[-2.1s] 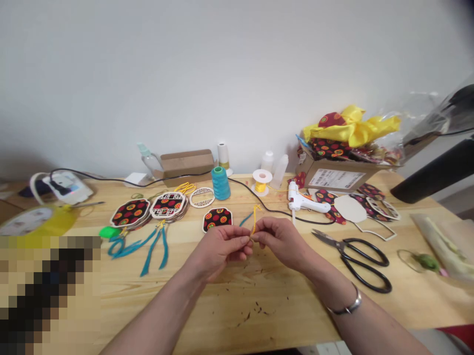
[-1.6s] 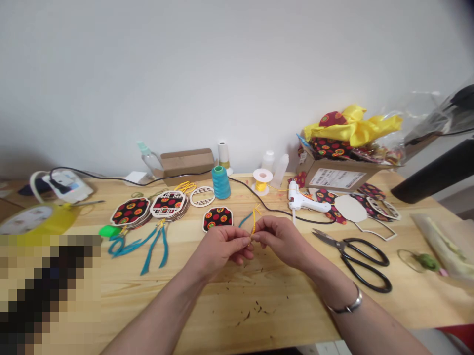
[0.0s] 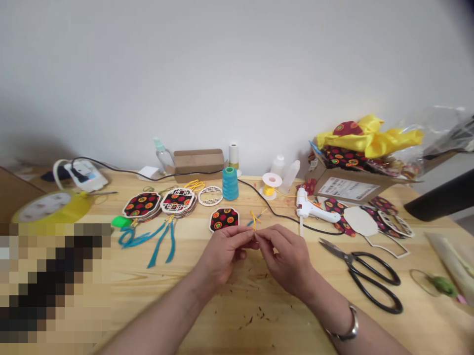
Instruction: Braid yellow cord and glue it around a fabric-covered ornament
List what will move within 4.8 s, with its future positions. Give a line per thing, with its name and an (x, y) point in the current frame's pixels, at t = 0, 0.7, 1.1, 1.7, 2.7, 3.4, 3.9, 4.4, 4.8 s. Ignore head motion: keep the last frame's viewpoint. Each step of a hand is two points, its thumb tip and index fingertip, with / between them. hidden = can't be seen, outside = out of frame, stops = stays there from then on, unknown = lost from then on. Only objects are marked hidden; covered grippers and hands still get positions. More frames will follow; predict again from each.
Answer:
yellow cord: (254, 222) (253, 227) (258, 244) (257, 247) (259, 246) (260, 242) (259, 236) (257, 233) (252, 234)
left hand: (256, 232)/(258, 233) (254, 232)/(252, 232) (260, 243)/(257, 246) (259, 250)/(255, 251) (261, 246)/(257, 253) (259, 247)/(266, 247) (258, 234)/(261, 235) (259, 232)/(261, 235) (254, 228)/(254, 233)
right hand: (261, 239)/(254, 239) (258, 249)/(251, 245) (266, 240)/(250, 234) (264, 241)/(256, 244) (268, 243)/(262, 248) (265, 243)/(267, 247) (261, 232)/(262, 237) (262, 238)/(256, 244) (259, 242)/(251, 243)

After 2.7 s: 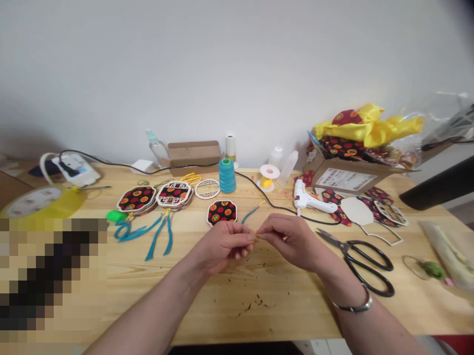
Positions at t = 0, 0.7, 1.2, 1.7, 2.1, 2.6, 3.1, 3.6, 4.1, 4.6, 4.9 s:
yellow cord: (256, 237) (257, 233) (257, 227) (254, 224) (250, 225) (265, 260) (266, 262) (259, 247) stops
left hand: (258, 237)/(254, 244) (256, 238)/(263, 237) (255, 225)/(258, 226) (256, 223)/(258, 226) (251, 220)/(251, 225) (264, 232)/(266, 238) (265, 234)/(263, 239) (259, 229)/(260, 235) (260, 231)/(262, 238) (259, 229)/(259, 239) (263, 234)/(263, 242)
right hand: (266, 233)/(259, 239) (262, 234)/(265, 237) (259, 224)/(259, 228) (259, 229)/(254, 235) (256, 233)/(248, 234) (257, 230)/(256, 229) (257, 225)/(259, 233) (259, 221)/(261, 230) (259, 221)/(262, 230) (262, 220)/(262, 223) (258, 226)/(262, 233)

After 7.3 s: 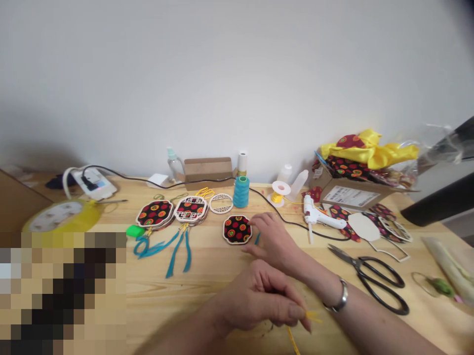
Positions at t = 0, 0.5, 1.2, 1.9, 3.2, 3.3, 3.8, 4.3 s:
yellow cord: (293, 337) (288, 334) (282, 318) (250, 235) (255, 250) (256, 250) (250, 250) (243, 257)
octagonal fabric-covered ornament: (237, 230) (237, 230) (263, 233) (259, 228) (261, 236) stops
left hand: (307, 315)/(315, 322) (306, 314)/(314, 320) (285, 283)/(289, 290) (237, 210)/(240, 213) (252, 229)/(253, 232) (253, 230)/(254, 233) (246, 228)/(248, 232) (247, 231)/(249, 243)
right hand: (246, 247)/(248, 227) (234, 245)/(237, 214) (262, 247)/(266, 212) (257, 245)/(265, 212) (258, 248)/(264, 219) (260, 247)/(265, 219) (260, 257)/(263, 222) (265, 258)/(262, 222)

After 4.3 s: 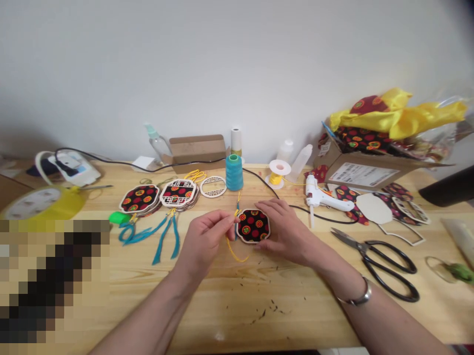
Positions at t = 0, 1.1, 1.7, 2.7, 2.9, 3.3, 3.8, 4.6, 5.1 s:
yellow cord: (230, 246) (223, 264) (223, 265) (225, 265) (225, 265) (225, 265) (219, 259) (221, 260) (220, 263)
left hand: (235, 217)/(237, 231) (240, 231)/(238, 242) (241, 231)/(238, 244) (240, 229)/(239, 243) (239, 230)/(240, 244) (242, 230)/(242, 242) (243, 227)/(244, 233) (245, 230)/(245, 238) (245, 230)/(244, 242)
right hand: (258, 245)/(254, 206) (260, 240)/(254, 208) (258, 240)/(255, 207) (259, 239)/(254, 215) (259, 238)/(254, 215) (258, 239)/(254, 215) (258, 240)/(255, 212) (266, 225)/(265, 201) (331, 199)/(324, 195)

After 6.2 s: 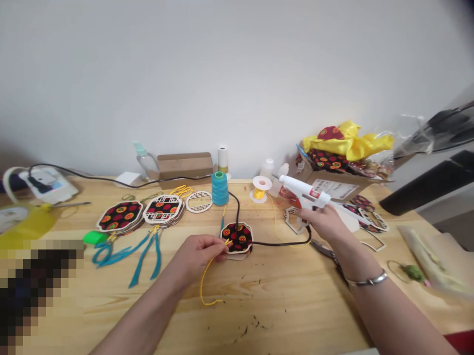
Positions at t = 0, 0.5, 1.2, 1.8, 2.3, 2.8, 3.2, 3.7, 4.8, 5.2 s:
white hot glue gun: (306, 193) (282, 234) (273, 251) (270, 254) stops
right hand: (297, 209)/(289, 196) (269, 247)/(277, 244) (264, 260)/(273, 259) (261, 264)/(268, 262) (260, 263)/(271, 261) stops

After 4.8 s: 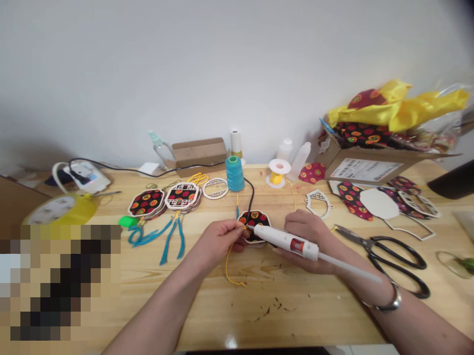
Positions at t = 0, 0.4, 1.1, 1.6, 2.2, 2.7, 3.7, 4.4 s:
white hot glue gun: (289, 242) (289, 243) (290, 243) (287, 243) (290, 243) (298, 209) (285, 210) (303, 210)
right hand: (277, 249)/(292, 248) (278, 248)/(293, 247) (278, 248)/(293, 248) (277, 249)/(291, 248) (277, 248)/(294, 248) (284, 212)/(297, 215) (284, 213)/(284, 209) (274, 240)/(265, 232)

